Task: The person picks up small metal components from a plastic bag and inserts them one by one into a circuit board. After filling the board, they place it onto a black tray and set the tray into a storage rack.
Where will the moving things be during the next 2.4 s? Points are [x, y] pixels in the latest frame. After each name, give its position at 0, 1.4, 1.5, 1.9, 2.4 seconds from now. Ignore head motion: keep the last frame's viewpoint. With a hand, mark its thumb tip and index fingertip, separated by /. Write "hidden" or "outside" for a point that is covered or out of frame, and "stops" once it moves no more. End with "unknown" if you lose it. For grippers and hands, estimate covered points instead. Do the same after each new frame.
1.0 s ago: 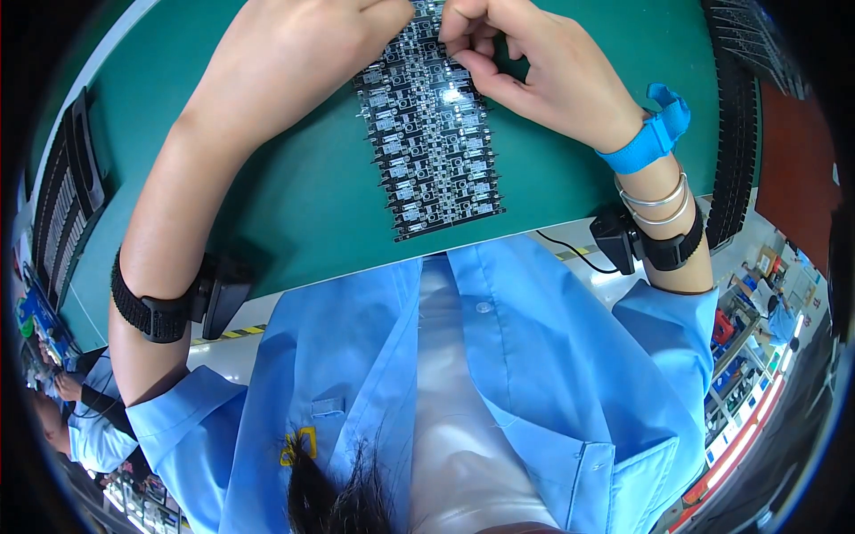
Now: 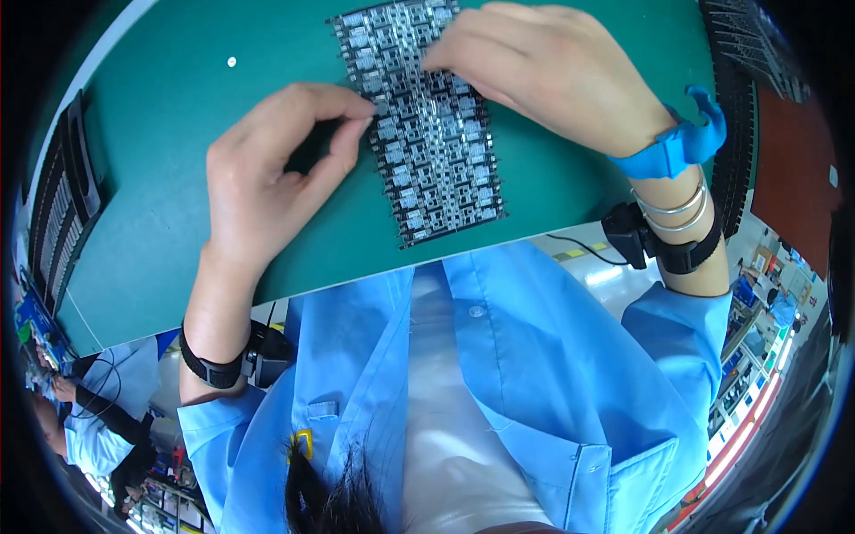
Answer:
left hand: [349, 121]/[357, 109] [372, 123]/[375, 110] [378, 117]/[382, 103] [372, 119]/[374, 109] [365, 118]/[365, 111]
right hand: [471, 80]/[445, 63] outside outside outside outside

